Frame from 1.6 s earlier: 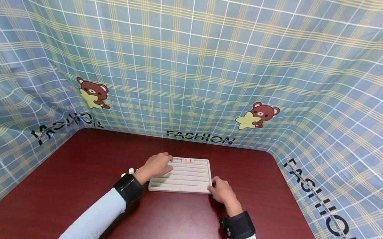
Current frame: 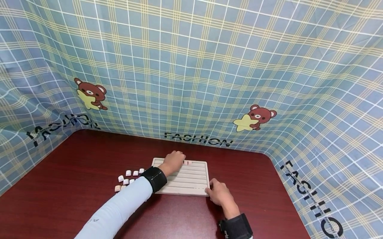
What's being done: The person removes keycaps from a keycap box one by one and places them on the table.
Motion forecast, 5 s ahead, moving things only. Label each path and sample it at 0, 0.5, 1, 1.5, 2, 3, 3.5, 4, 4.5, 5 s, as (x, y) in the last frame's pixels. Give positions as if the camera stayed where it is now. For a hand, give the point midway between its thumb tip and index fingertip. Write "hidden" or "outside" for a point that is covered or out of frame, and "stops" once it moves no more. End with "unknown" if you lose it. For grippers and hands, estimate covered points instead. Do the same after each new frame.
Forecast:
peach keycap: hidden hidden (175, 160) (143, 164) (122, 169) (121, 173) stops
left hand: (183, 162) (182, 163) (174, 161) (144, 164) (122, 172) (122, 174) (153, 167) (179, 163) (186, 163) (186, 163)

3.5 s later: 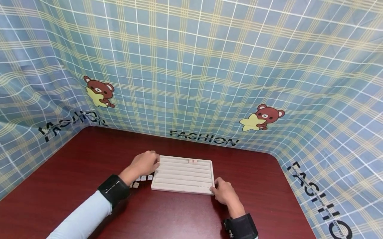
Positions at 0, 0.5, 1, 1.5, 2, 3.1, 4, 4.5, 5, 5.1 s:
peach keycap: (191, 161) (191, 161) (191, 161) (192, 161) (193, 160) (156, 161) (119, 175) stops
left hand: (159, 164) (185, 161) (191, 161) (192, 162) (192, 162) (155, 163) (119, 177) (120, 176) (134, 169) (141, 167)

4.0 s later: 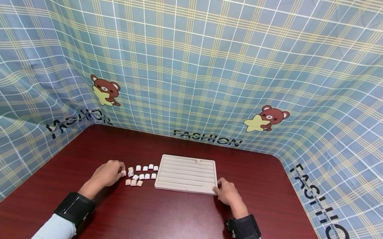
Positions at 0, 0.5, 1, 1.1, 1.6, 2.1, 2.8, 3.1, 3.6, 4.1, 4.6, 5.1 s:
peach keycap: (198, 161) (198, 161) (198, 161) (198, 161) (198, 161) (198, 161) (200, 160) hidden hidden hidden (150, 167) (127, 173)
left hand: (123, 175) (124, 174) (138, 167) (145, 165) (179, 163) (196, 163) (200, 162) (198, 161) (197, 161) (184, 162) (150, 168) (127, 175)

